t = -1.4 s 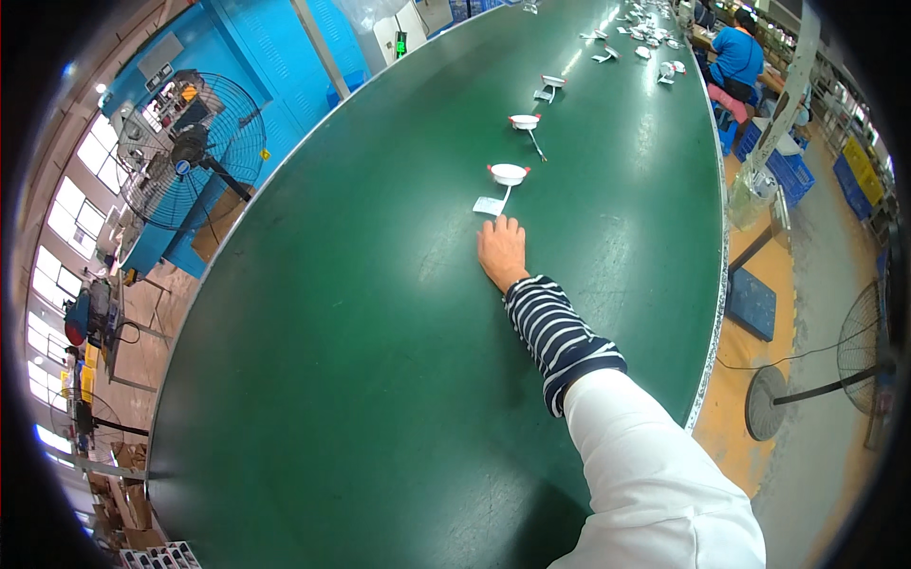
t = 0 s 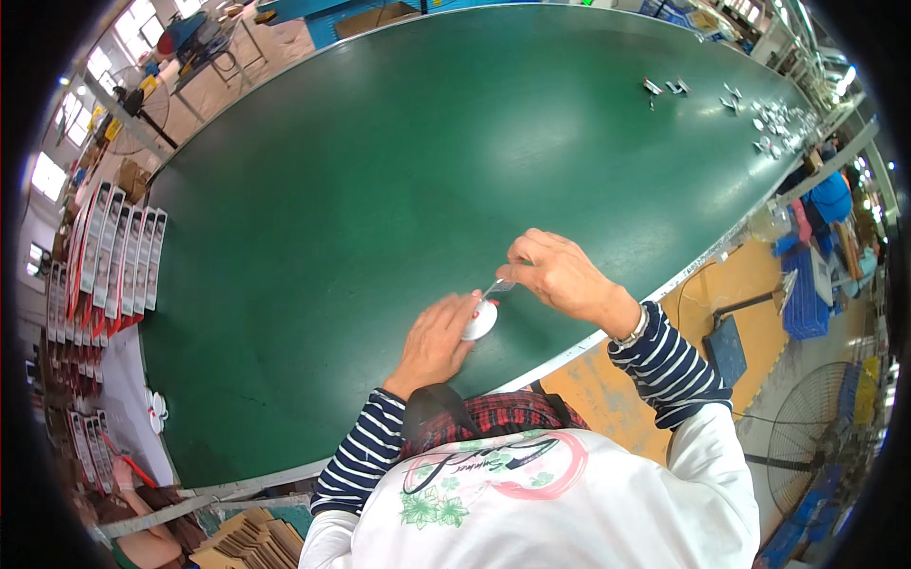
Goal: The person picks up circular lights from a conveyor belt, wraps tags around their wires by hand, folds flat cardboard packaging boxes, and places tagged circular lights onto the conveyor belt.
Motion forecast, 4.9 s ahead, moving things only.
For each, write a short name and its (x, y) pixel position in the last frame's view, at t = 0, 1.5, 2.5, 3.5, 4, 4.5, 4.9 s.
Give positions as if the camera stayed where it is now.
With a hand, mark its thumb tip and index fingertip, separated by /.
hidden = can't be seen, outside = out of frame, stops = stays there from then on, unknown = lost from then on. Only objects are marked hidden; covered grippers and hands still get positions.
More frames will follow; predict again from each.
white round light with red clips: (480, 320) (401, 387) hidden hidden (167, 359) stops
white round light with red clips: (651, 87) (651, 87) (651, 87) (645, 88) (599, 99) (645, 154) (682, 196)
left hand: (468, 337)/(473, 286) (389, 364)/(404, 355) (225, 352)/(215, 348) (527, 298)/(517, 281) (534, 287)/(525, 270) (597, 234)/(589, 187) (602, 249)/(591, 219)
right hand: (521, 278)/(510, 271) (415, 372)/(422, 370) (520, 349)/(526, 360) (627, 123)/(639, 129) (630, 133)/(630, 131) (628, 164)/(622, 157) (611, 219)/(606, 205)

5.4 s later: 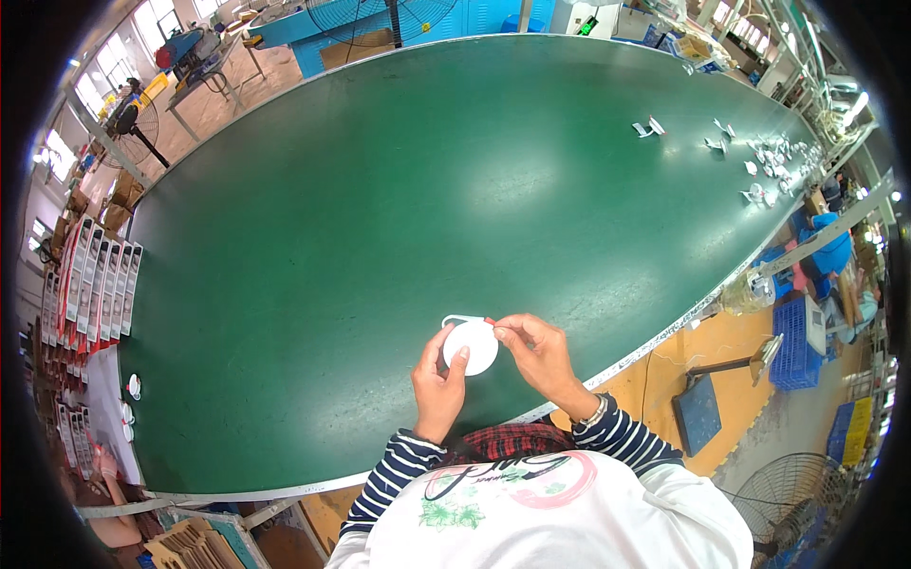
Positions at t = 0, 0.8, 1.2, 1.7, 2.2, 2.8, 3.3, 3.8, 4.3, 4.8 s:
white round light with red clips: (470, 347) (465, 366) (451, 372) (414, 368) (197, 382) (142, 380) stops
white round light with red clips: (656, 125) (656, 125) (656, 125) (656, 125) (656, 125) (656, 125) (653, 134) (633, 155) (563, 214) (471, 343)
left hand: (463, 347)/(450, 325) (457, 374)/(445, 351) (449, 377)/(441, 351) (419, 373)/(428, 356) (219, 386)/(234, 380) (483, 327)/(479, 321) (508, 321)/(503, 316) (512, 302)/(507, 301) (526, 297)/(520, 287) (514, 332)/(493, 298)
right hand: (500, 329)/(497, 325) (490, 337)/(485, 338) (481, 345)/(480, 347) (455, 343)/(462, 364) (558, 345)/(556, 358) (612, 181)/(618, 184) (628, 149)/(637, 157) (627, 195)/(627, 195) (619, 222)/(615, 226) (521, 284)/(513, 285)

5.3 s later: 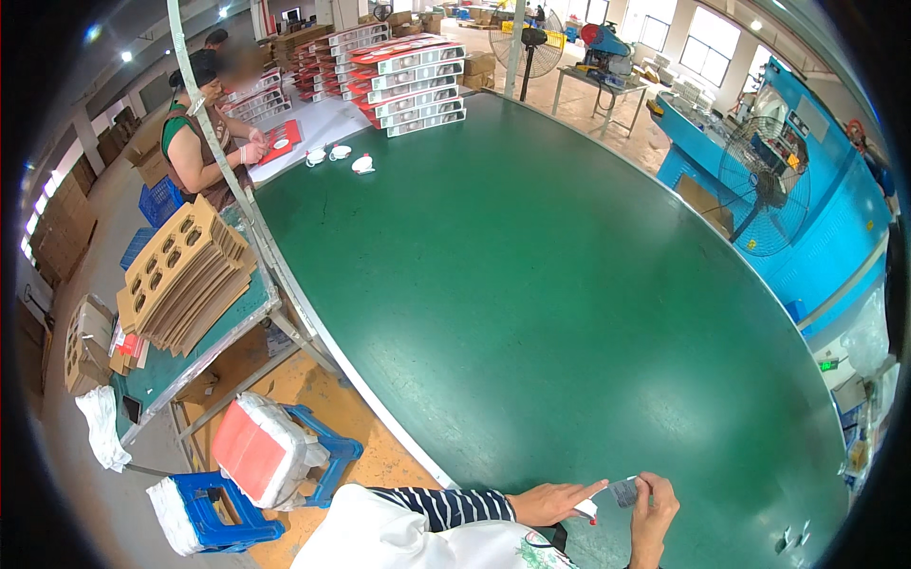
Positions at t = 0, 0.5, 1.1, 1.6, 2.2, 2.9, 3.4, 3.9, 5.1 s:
white round light with red clips: (585, 508) (580, 486) (580, 491) (572, 489) (574, 488) (570, 487) (547, 488) (402, 262) hidden
left hand: (574, 512)/(606, 478) (586, 488)/(587, 465) (583, 491)/(580, 469) (576, 490)/(571, 472) (575, 488)/(571, 471) (564, 483)/(563, 463) (550, 480)/(561, 477) (432, 290)/(433, 274) (605, 493)/(610, 480)
right hand: (641, 480)/(641, 478) (616, 481)/(617, 480) (603, 491)/(606, 488) (587, 489)/(591, 481) (587, 488)/(590, 482) (597, 483)/(594, 482) (573, 481)/(566, 496) (596, 528)/(584, 532) outside

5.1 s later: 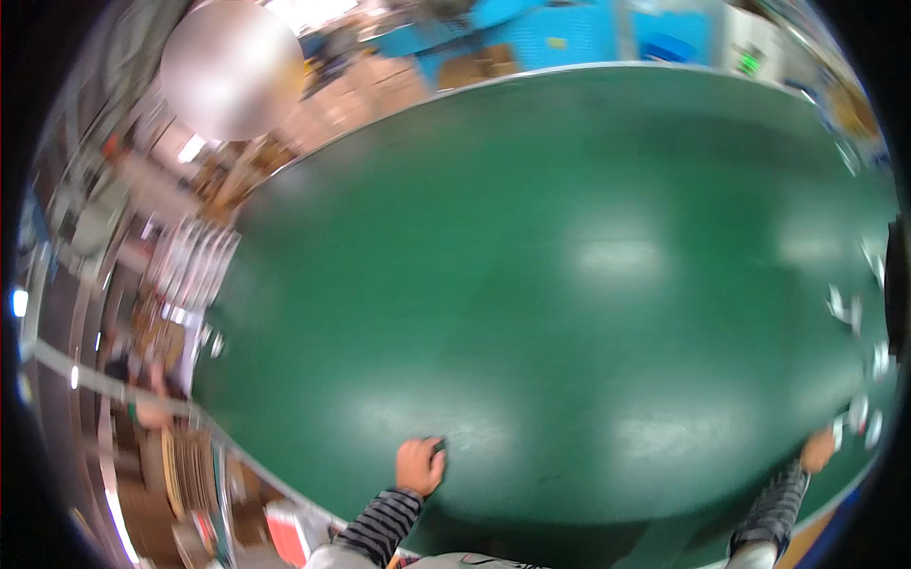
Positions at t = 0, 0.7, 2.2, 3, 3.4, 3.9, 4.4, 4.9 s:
white round light with red clips: (858, 414) (309, 491) (179, 440) (171, 423) (179, 423) (188, 429) (198, 407) (210, 404)
left hand: (437, 456)/(433, 442) (405, 484)/(377, 458) (216, 450)/(218, 446) (202, 425)/(211, 416) (207, 424)/(214, 415) (212, 428)/(221, 420) (214, 408)/(219, 402) (220, 405)/(223, 400)
right hand: (819, 414)/(817, 423) (428, 471)/(433, 471) (221, 437)/(224, 436) (201, 422)/(205, 421) (206, 422)/(207, 415) (210, 427)/(215, 420) (256, 424)/(265, 426) (265, 427)/(274, 430)

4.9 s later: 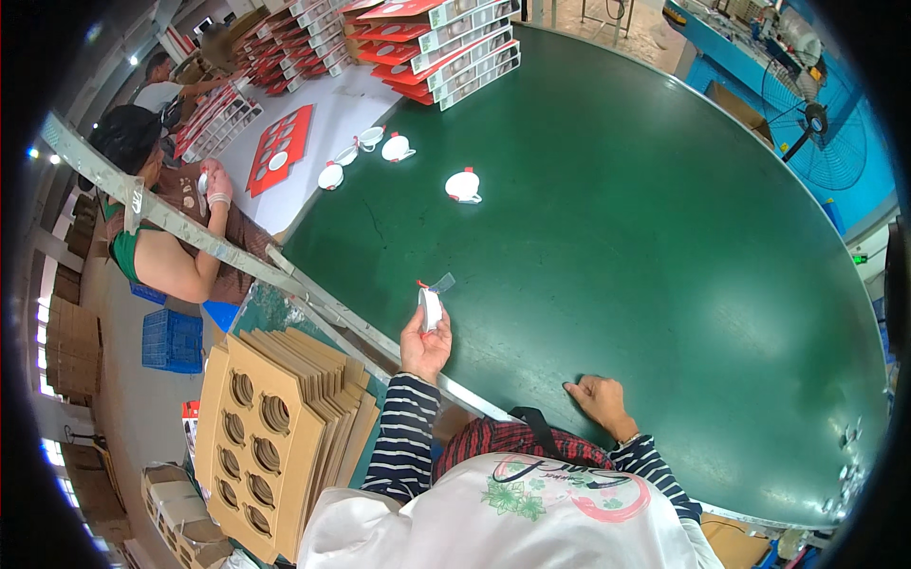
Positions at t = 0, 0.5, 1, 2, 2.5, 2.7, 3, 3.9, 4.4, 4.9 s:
white round light with red clips: (431, 309) (407, 232) (403, 216) (405, 214) (405, 231) (402, 241) (402, 243) (367, 218) stops
left hand: (418, 305)/(428, 297) (395, 245)/(395, 244) (431, 339)/(431, 332) (410, 222)/(386, 217) (406, 252)/(399, 250) (397, 267)/(404, 255) (399, 270)/(406, 254) (518, 342)/(520, 336) (500, 380)/(505, 375) unknown
right hand: (567, 386)/(583, 394) (563, 384)/(581, 394) (561, 381)/(579, 389) (561, 396)/(569, 374) (561, 393)/(568, 371) (559, 390)/(566, 369) (558, 387)/(565, 366) (556, 376)/(560, 359) (550, 369)/(555, 350) (608, 355)/(592, 324)

